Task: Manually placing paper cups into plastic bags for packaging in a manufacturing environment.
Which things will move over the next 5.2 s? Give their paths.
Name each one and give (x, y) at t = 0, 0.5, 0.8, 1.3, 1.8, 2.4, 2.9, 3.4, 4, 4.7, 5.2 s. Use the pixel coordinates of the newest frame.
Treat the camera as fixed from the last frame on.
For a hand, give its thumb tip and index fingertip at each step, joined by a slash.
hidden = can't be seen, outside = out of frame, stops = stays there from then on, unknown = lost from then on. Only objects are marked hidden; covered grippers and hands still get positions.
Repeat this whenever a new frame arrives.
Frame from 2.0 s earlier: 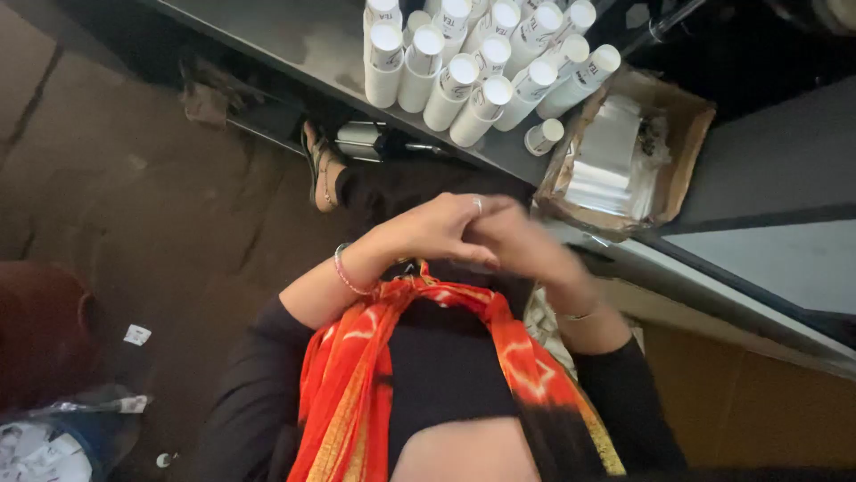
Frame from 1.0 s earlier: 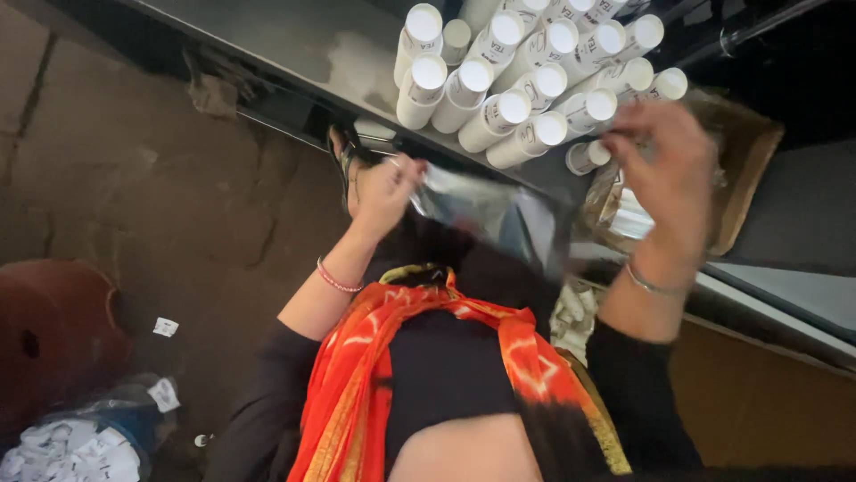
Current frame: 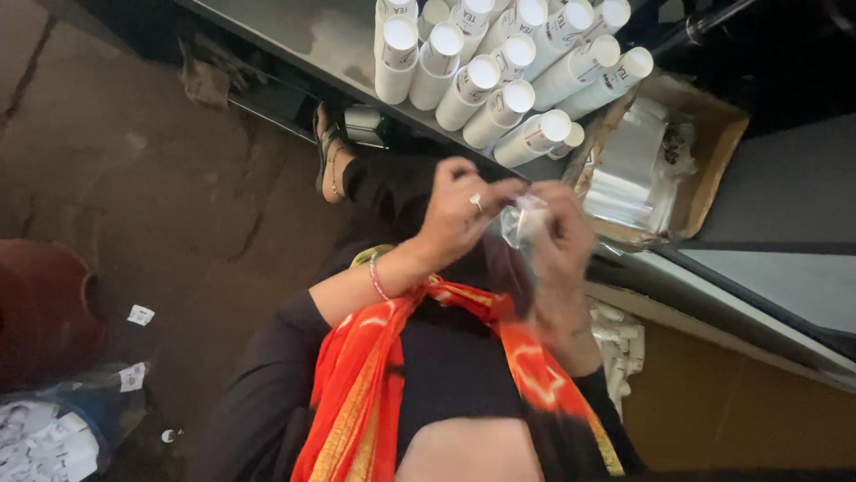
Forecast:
stack of white paper cups: (531, 139) (531, 139) (531, 139) (473, 212) (492, 253) hidden hidden hidden hidden hidden hidden
stack of white paper cups: (575, 72) (575, 72) (575, 72) (575, 72) (575, 72) (575, 72) (575, 72) (575, 72) (564, 91) (527, 136) (527, 136)
clear plastic bag: (519, 241) (495, 277) (542, 216) (473, 223) (514, 239) hidden hidden hidden hidden hidden hidden
clear plastic bag: hidden hidden hidden hidden hidden hidden (614, 154) (535, 247) (483, 278) (497, 259) (506, 279)
left hand: (503, 207)/(524, 183) (509, 229)/(497, 226) (511, 176)/(514, 181) (463, 173)/(465, 167) (510, 240)/(524, 213) (532, 215)/(531, 216) (503, 197)/(502, 202) (525, 194)/(531, 191) (507, 233)/(498, 228) (513, 217)/(532, 193) (515, 230)/(502, 224)
right hand: (511, 223)/(521, 213) (508, 210)/(511, 209) (570, 162)/(572, 159) (500, 164)/(503, 157) (586, 170)/(597, 170) (636, 211)/(630, 210) (615, 138)/(625, 138) (542, 229)/(539, 224) (570, 104)/(595, 77) (521, 214)/(522, 202) (517, 203)/(526, 206)

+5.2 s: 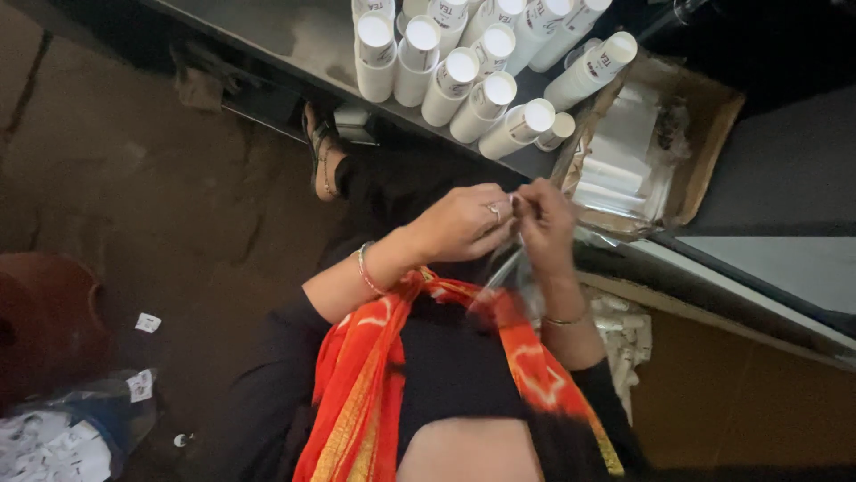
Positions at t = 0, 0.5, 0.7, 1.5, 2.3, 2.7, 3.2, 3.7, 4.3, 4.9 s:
stack of white paper cups: (518, 129) (532, 142) (508, 162) (475, 250) hidden hidden hidden hidden hidden hidden
stack of white paper cups: (591, 71) (591, 71) (591, 71) (591, 71) (591, 71) (591, 71) (591, 71) (528, 134) (521, 129) (521, 129)
clear plastic bag: (503, 274) (575, 187) (543, 174) (479, 250) hidden hidden hidden hidden hidden hidden
clear plastic bag: hidden hidden hidden hidden (635, 127) (613, 148) (510, 204) (497, 272) (504, 252) (513, 262)
left hand: (509, 225)/(497, 219) (508, 146)/(513, 144) (475, 159)/(476, 155) (517, 235)/(510, 214) (527, 455)/(561, 462) (526, 276)/(550, 277) (493, 172)/(495, 175) (505, 245)/(509, 242) (507, 199)/(517, 186) (505, 185)/(503, 188)
right hand: (511, 198)/(521, 201) (549, 120)/(551, 118) (518, 148)/(524, 147) (525, 241)/(535, 219) (603, 148)/(602, 132) (635, 156)/(641, 154) (541, 204)/(541, 205) (531, 136)/(561, 124) (532, 221)/(534, 218) (507, 228)/(514, 215)

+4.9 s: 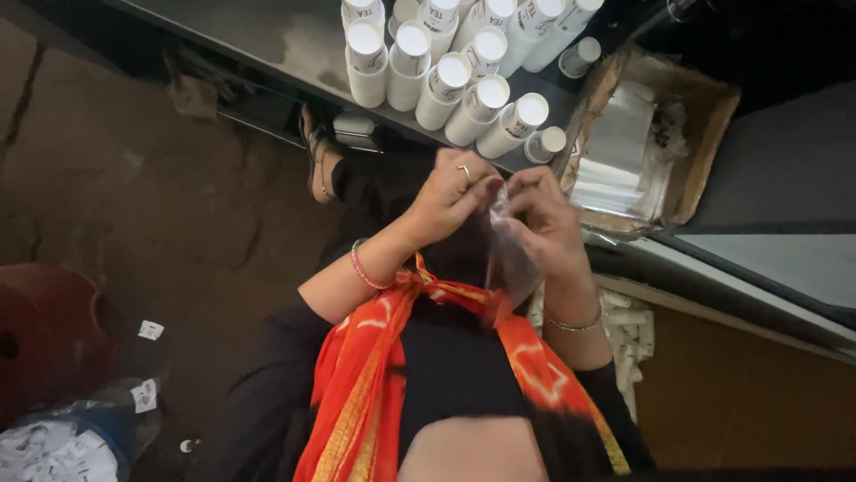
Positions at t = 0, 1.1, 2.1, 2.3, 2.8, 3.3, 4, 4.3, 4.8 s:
stack of white paper cups: (512, 126) (521, 124) (484, 264) (534, 249) hidden hidden hidden hidden hidden
clear plastic bag: (508, 257) (542, 156) (486, 264) (534, 249) hidden hidden hidden hidden hidden
clear plastic bag: hidden hidden hidden hidden hidden (608, 151) (581, 261) (582, 281) (569, 156)
left hand: (496, 180)/(495, 183) (493, 132)/(499, 132) (502, 245)/(496, 226) (519, 234)/(522, 219) (505, 207)/(508, 205) (505, 168)/(510, 169) (493, 190)/(513, 175) (500, 200)/(496, 210) (470, 133)/(479, 131)
right hand: (500, 223)/(507, 209) (542, 95)/(547, 92) (520, 233)/(528, 214) (549, 266)/(563, 260) (596, 143)/(602, 138) (611, 160)/(620, 154) (519, 196)/(527, 196) (516, 210)/(525, 208) (520, 98)/(522, 98)

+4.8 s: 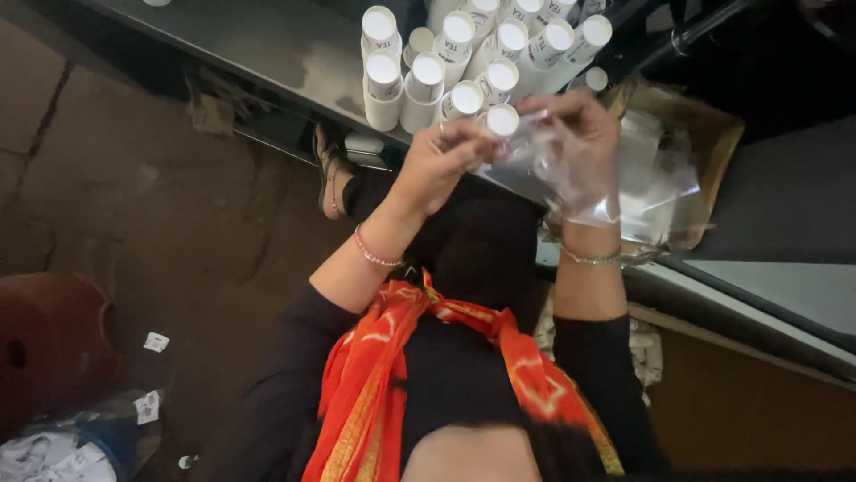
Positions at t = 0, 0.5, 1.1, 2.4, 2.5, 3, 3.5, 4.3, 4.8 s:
stack of white paper cups: (496, 130) (473, 184) (497, 256) hidden hidden hidden hidden hidden hidden
stack of white paper cups: (495, 84) (495, 84) (495, 84) (495, 84) (495, 84) (495, 93) (484, 135) (484, 135) (501, 132)
clear plastic bag: (582, 174) (485, 192) (496, 263) hidden hidden hidden hidden hidden hidden
clear plastic bag: hidden hidden hidden (612, 166) (571, 202) (520, 284) (527, 290) (514, 258) (585, 83)
left hand: (484, 150)/(492, 147) (456, 157)/(459, 153) (514, 236)/(508, 215) (527, 172)/(531, 173) (534, 182)/(541, 178) (505, 218)/(481, 219) (492, 232)/(510, 217) (499, 234)/(489, 229) (482, 133)/(487, 135)
right hand: (534, 116)/(536, 116) (494, 146)/(501, 140) (562, 188)/(568, 185) (625, 208)/(629, 198) (583, 219)/(588, 213) (497, 97)/(514, 75) (532, 155)/(533, 137) (499, 196)/(505, 200) (533, 100)/(524, 100)

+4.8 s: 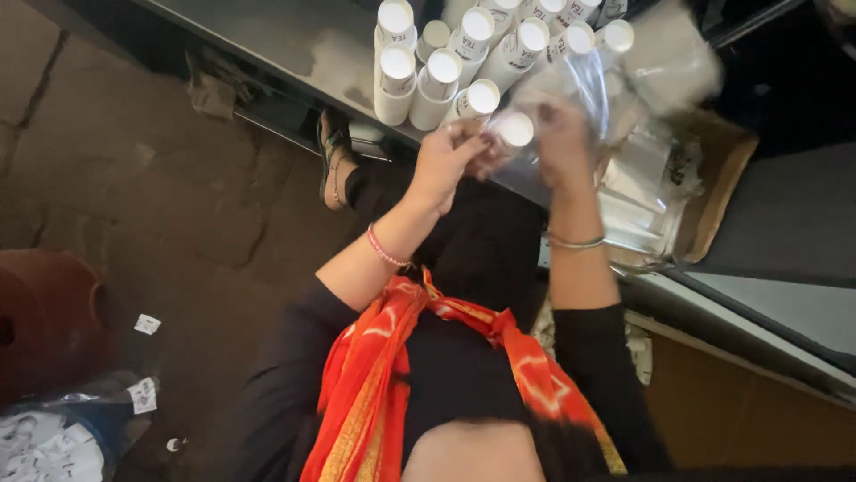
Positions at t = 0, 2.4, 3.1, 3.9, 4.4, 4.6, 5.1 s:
long stack of white paper cups: hidden hidden (590, 112) (563, 119) (562, 118) (559, 114) (526, 84)
left hand: (488, 137)/(492, 139) (495, 148)/(503, 154) (488, 153)/(470, 124) (496, 158)/(493, 156) (514, 150)/(508, 165) (518, 144)/(517, 164) (495, 154)/(488, 167)

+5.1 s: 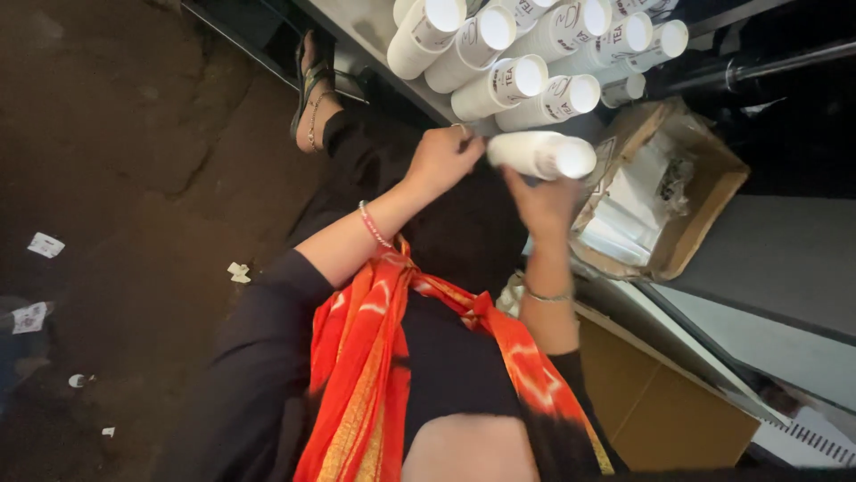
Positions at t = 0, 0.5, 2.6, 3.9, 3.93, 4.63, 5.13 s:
stack of white paper cups: (539, 154) (526, 119) (668, 143) stops
stack of white paper cups: hidden hidden hidden (587, 137) (589, 138) (553, 128) (580, 112)
short stack of white paper cups: hidden hidden hidden hidden hidden (694, 145) (653, 190)
right hand: (507, 166)/(540, 145) (518, 148)/(546, 121) (508, 147)/(497, 126) (576, 153)/(617, 112) (576, 153)/(618, 112) (661, 158)/(727, 133) (634, 211)/(681, 178)

